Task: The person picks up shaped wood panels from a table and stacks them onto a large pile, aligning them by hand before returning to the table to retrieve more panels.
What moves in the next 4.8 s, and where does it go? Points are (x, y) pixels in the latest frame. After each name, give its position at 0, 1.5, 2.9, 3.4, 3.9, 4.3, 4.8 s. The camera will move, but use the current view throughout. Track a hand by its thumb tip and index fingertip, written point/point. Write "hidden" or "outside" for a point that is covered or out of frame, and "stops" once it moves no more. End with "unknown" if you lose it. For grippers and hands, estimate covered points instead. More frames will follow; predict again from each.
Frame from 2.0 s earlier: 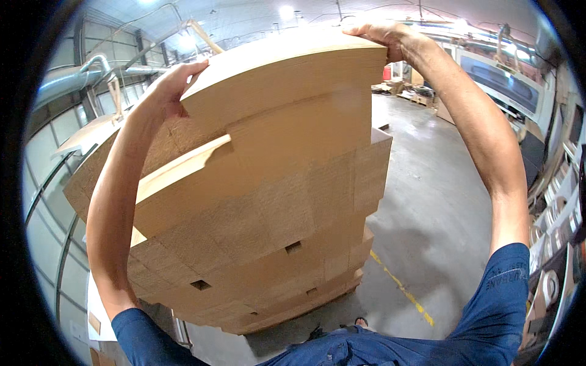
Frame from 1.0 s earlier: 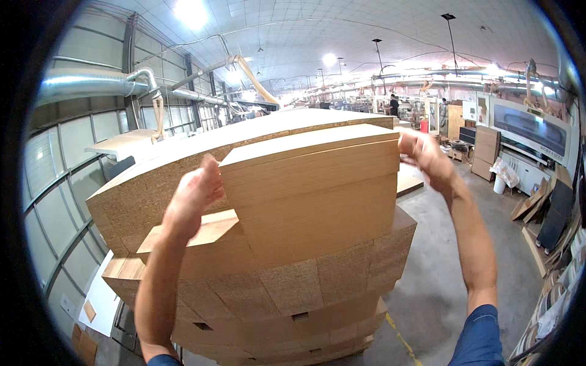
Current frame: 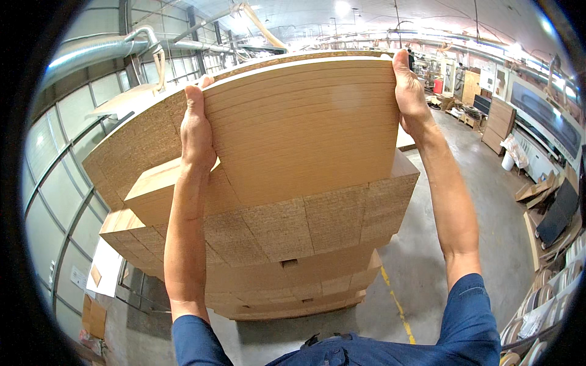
stack of light wood panels: (302, 99) (312, 97) (298, 100) (302, 98) (332, 91) (339, 93) (320, 91)
left hand: (187, 86)/(208, 81) (263, 53)/(260, 45) (184, 83)/(216, 78) (207, 77)/(183, 66) (330, 91)/(300, 23) (342, 122)/(314, 55) (298, 139)/(257, 91)
right hand: (405, 53)/(372, 75) (416, 64)/(399, 61) (406, 51)/(376, 69) (398, 50)/(376, 78) (399, 50)/(382, 85) (430, 94)/(396, 86) (432, 75)/(384, 41)

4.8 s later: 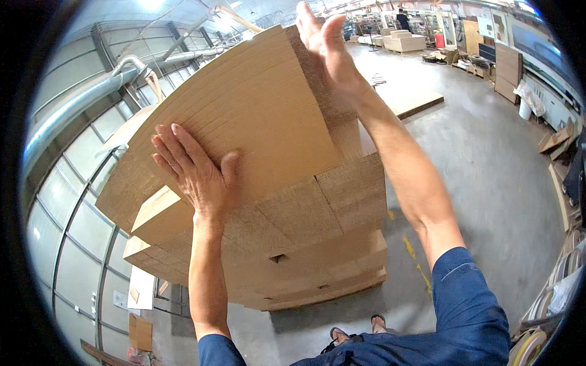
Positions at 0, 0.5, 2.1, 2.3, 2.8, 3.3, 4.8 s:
left hand: (237, 147)/(176, 124) (272, 156)/(215, 129) (199, 311)/(196, 303) (193, 297)/(191, 287) (178, 272)/(179, 259) (180, 244)/(179, 234) (167, 243)/(164, 246)
right hand: (349, 25)/(303, 9) (370, 32)/(320, 18) (196, 312)/(198, 316) (195, 292)/(196, 295) (186, 262)/(186, 265) (185, 247)/(186, 250) (172, 230)/(170, 224)

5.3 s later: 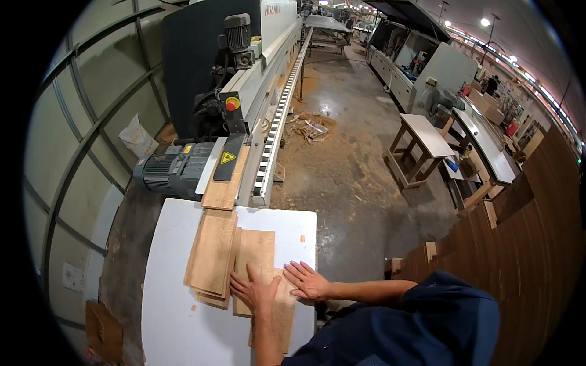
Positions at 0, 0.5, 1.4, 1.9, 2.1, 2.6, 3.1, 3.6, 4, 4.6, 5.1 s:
stack of light wood panels: (273, 307) (275, 287) (289, 297) (276, 295) (278, 292) (273, 291) (276, 295) (271, 289) (273, 289) (280, 303) (274, 297)
left hand: (278, 280)/(246, 265) (300, 307)/(269, 290) (284, 302)/(248, 284) (234, 267)/(202, 251) (240, 278)/(209, 260) (302, 313)/(266, 294) (231, 268)/(200, 253) (297, 309)/(261, 293) (292, 321)/(253, 313) (302, 322)/(265, 306) (301, 321)/(263, 305)
right hand: (293, 292)/(287, 272) (302, 259)/(298, 239) (302, 255)/(298, 243) (299, 258)/(297, 243) (311, 253)/(310, 239) (277, 291)/(265, 266) (316, 255)/(315, 238) (289, 258)/(291, 252) (286, 257)/(287, 247) (252, 270)/(244, 251) (268, 245)/(263, 228)

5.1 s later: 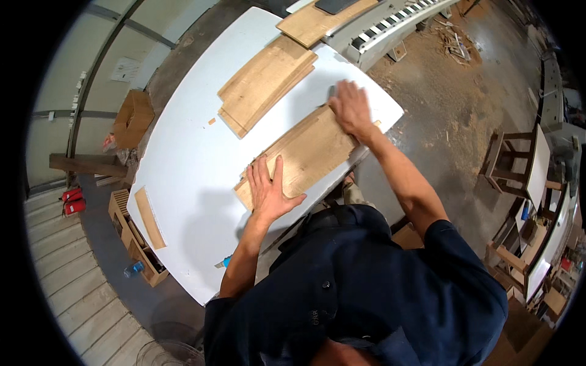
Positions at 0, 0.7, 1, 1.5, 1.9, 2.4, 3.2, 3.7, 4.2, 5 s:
stack of light wood panels: (298, 156) (302, 155) (311, 155) (298, 150) (295, 147) (286, 144) (287, 145) (296, 172) (312, 260) (288, 332)
left hand: (300, 197)/(278, 157) (271, 122)/(249, 89) (275, 191)/(257, 148) (265, 171)/(261, 162) (259, 164)/(253, 150) (254, 176)/(228, 155) (252, 180)/(231, 156) (243, 195)/(237, 165) (271, 256)/(279, 237) (263, 318)/(277, 307)
right hand: (332, 101)/(340, 83) (375, 136)/(383, 124) (353, 122)/(351, 124) (320, 125)/(336, 126) (324, 136)/(332, 123) (328, 154)/(339, 115) (332, 155)/(338, 115) (339, 201)/(355, 165) (338, 288)/(350, 276) (291, 356)/(305, 353)

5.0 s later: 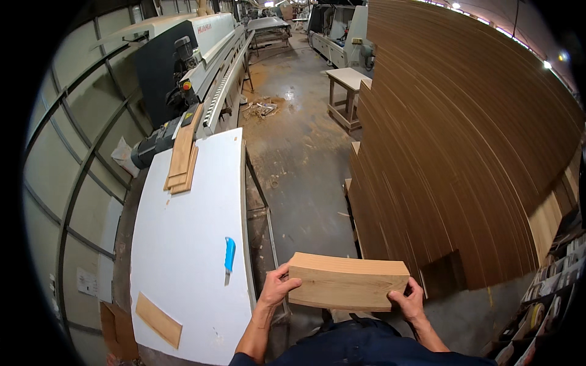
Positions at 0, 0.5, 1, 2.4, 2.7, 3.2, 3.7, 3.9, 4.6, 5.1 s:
stack of light wood panels: (348, 282) (368, 331) (482, 335) (528, 141) (547, 159) (542, 154) (551, 152) (551, 152) (558, 156) (560, 159)
left hand: (301, 283)/(299, 262) (312, 335)/(315, 317) (460, 365)/(454, 337) (566, 143)/(548, 143) unknown
right hand: (389, 294)/(395, 278) (410, 347)/(423, 324) (506, 354)/(516, 332) unknown

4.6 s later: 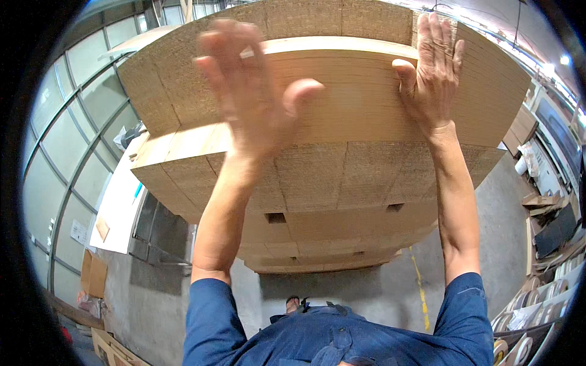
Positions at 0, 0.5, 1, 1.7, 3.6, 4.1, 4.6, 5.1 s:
light wood panel: hidden hidden hidden hidden (143, 144) (154, 148) (154, 149) hidden
light wood panel: hidden hidden hidden hidden hidden (143, 153) (143, 150) (156, 156)
left hand: (320, 87)/(245, 27) (354, 169)/(360, 128) (237, 293)/(231, 287) (179, 249)/(177, 244) (151, 154)/(141, 151) (161, 162)/(152, 155) (149, 152)/(140, 149) (164, 156)/(154, 151)
right hand: (401, 69)/(426, 17) (400, 119)/(440, 71) (233, 278)/(230, 260) (176, 248)/(177, 239) (163, 146)/(164, 143) (162, 144)/(161, 138) (167, 135)/(167, 131) (155, 149)/(155, 146)

